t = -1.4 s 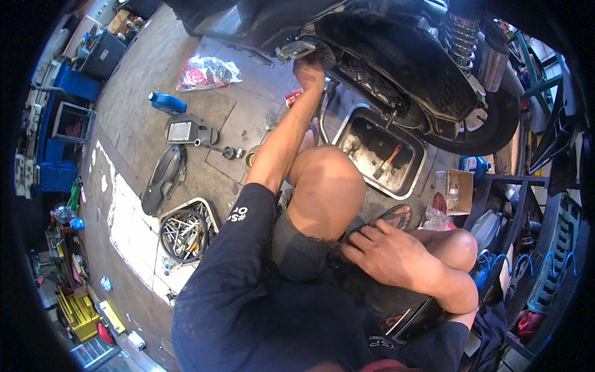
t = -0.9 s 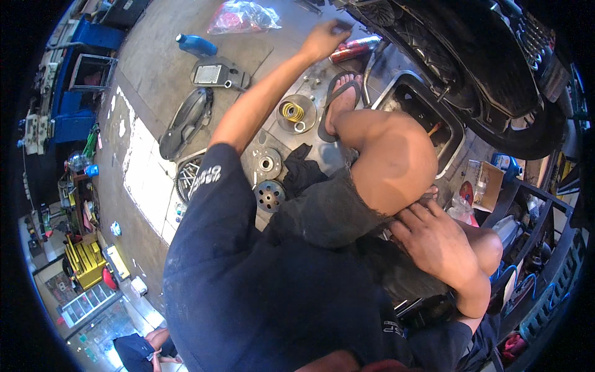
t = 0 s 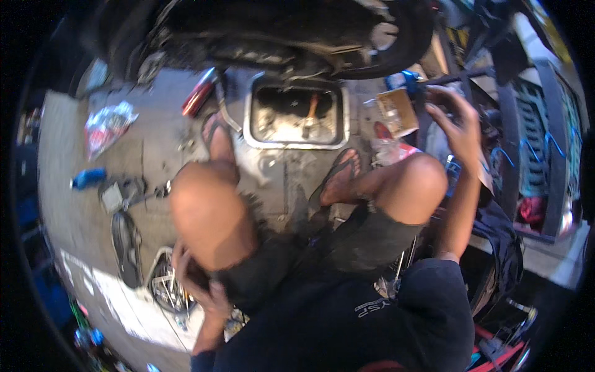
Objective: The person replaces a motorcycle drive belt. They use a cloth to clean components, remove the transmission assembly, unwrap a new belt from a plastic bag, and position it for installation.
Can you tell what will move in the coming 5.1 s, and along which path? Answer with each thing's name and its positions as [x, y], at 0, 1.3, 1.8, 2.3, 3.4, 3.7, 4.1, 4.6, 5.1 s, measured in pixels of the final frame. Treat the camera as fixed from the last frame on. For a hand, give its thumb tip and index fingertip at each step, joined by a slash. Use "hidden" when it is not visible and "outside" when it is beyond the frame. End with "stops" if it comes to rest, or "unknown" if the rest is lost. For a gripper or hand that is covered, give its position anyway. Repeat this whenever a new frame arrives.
small metal nut: hidden hidden hidden [390, 124] [361, 175] hidden hidden hidden hidden
left hand: [210, 271]/[180, 249] [243, 112]/[253, 118] [227, 119]/[242, 125] [246, 112]/[262, 120] [319, 211]/[351, 190] [311, 161]/[313, 129] [247, 128]/[248, 120] [216, 126]/[220, 121] [174, 147]/[179, 142]
right hand: [429, 115]/[430, 103] [369, 156]/[368, 150] [362, 140]/[362, 140] [392, 123]/[386, 122] [357, 201]/[363, 157] [335, 210]/[327, 163] [475, 119]/[475, 86] [348, 171]/[342, 162] [318, 160]/[318, 153]

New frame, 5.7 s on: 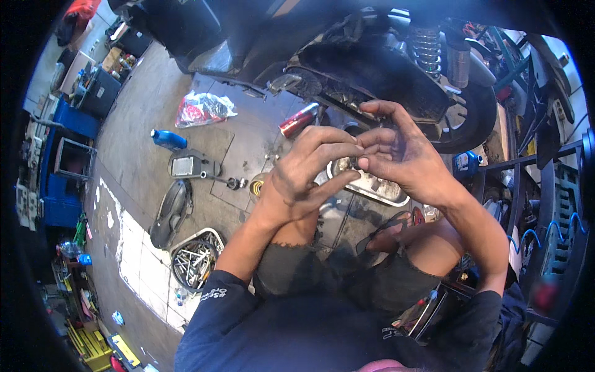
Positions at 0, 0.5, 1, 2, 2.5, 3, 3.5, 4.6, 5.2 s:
small metal nut: [359, 154] [317, 108] hidden hidden hidden hidden hidden hidden hidden
left hand: [352, 171]/[357, 146] [319, 112]/[314, 108] [292, 90]/[283, 85] [290, 87]/[288, 84] [297, 86]/[291, 78] [297, 81]/[293, 78] [298, 82]/[295, 79] unknown
right hand: [362, 166]/[360, 115] [352, 204]/[344, 183] [345, 218]/[324, 204] [347, 225]/[317, 205] [349, 227]/[319, 205] [351, 226]/[323, 203] [353, 228]/[325, 202] [353, 222]/[322, 203] [354, 221]/[320, 203]

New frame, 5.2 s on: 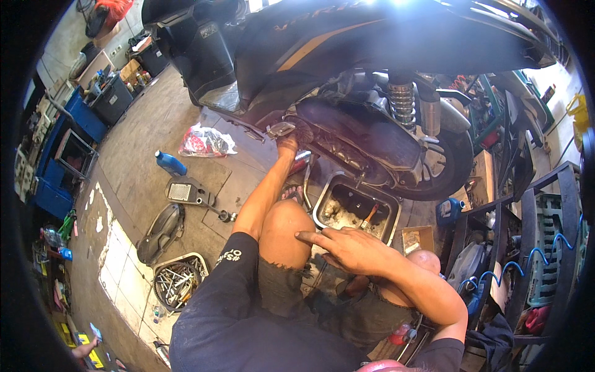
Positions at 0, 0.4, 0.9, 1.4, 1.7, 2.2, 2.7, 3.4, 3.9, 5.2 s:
right hand: [329, 251]/[300, 232] [327, 253]/[300, 232] [325, 253]/[299, 232] [327, 252]/[300, 232] [327, 252]/[301, 232] [325, 257]/[303, 234] [314, 259]/[285, 239] [327, 254]/[303, 233] [325, 257]/[299, 232] [321, 263]/[297, 237]

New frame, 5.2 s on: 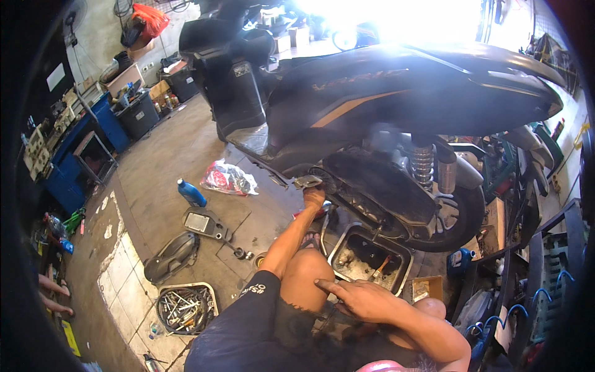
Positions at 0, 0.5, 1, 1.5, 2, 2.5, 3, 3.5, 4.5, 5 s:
black cloth rag: hidden hidden hidden [280, 302] [301, 309] [287, 318] stops
chrome socket: [249, 255] [249, 255] [249, 255] [249, 255] [249, 255] [249, 255] [256, 253] [257, 241] hidden hidden
left hand: [322, 190]/[318, 188] [331, 191]/[328, 189] [289, 280]/[288, 278] [282, 316]/[285, 310] [295, 317]/[293, 308] [266, 296]/[264, 290] [257, 259]/[255, 256] [260, 249]/[251, 247] [326, 186]/[317, 185] [324, 183]/[316, 178]
right hand: [339, 306]/[320, 280] [347, 301]/[326, 275] [343, 306]/[329, 282] [344, 299]/[334, 280] [361, 300]/[360, 279] [359, 300]/[357, 279] [352, 299]/[348, 283] [347, 300]/[337, 285] [354, 309]/[337, 282] [360, 308]/[333, 280]

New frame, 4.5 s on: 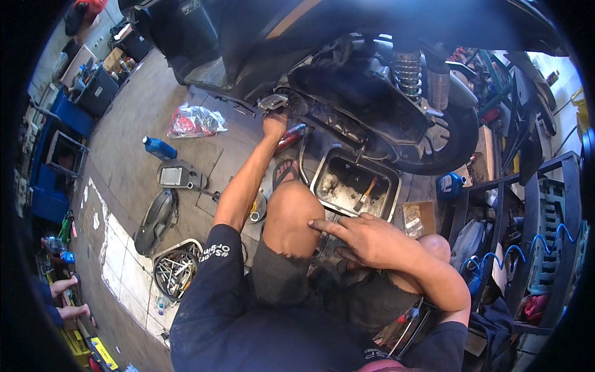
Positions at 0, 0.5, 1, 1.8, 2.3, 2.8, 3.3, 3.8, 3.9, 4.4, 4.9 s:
green cordless impact wrench: [202, 307] [202, 307] [202, 307] [202, 307] [202, 307] [202, 307] [202, 307] [207, 317] [200, 324] [165, 308] [184, 214]
left hand: [289, 108]/[280, 108] [288, 106]/[279, 102] [294, 125]/[286, 113] [253, 223]/[251, 217] [241, 267]/[240, 259] [275, 272]/[274, 261] [207, 318]/[205, 318] [237, 315]/[239, 319] [236, 324]/[240, 328] [194, 300]/[190, 299] [198, 199]/[210, 202]
right hand: [341, 250]/[316, 220] [348, 247]/[311, 219] [342, 244]/[308, 219] [372, 200]/[369, 180] [433, 256]/[441, 246] [463, 161]/[465, 144] [376, 177]/[376, 164] [369, 176]/[370, 165] [369, 177]/[369, 166] [373, 182]/[371, 167] [381, 197]/[380, 177]

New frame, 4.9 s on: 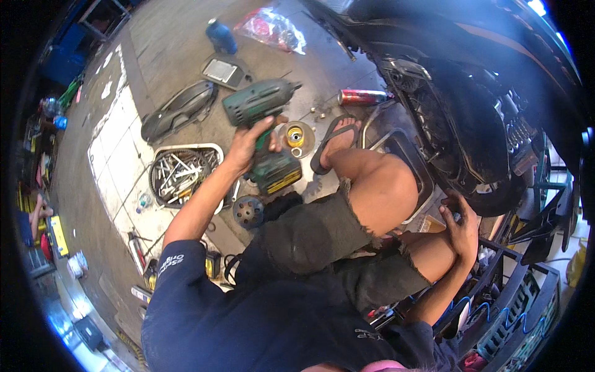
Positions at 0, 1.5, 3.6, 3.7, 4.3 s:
green cordless impact wrench: [262, 126] [392, 114] [390, 112] [388, 111] [331, 131]
left hand: [269, 112]/[277, 121] [390, 92]/[395, 99] [392, 97]/[392, 97] [391, 97]/[391, 96] [329, 123]/[334, 123]
right hand: [442, 209]/[449, 193] [451, 242]/[457, 224] [452, 241]/[460, 227] [452, 242]/[460, 228] [461, 242]/[465, 228]

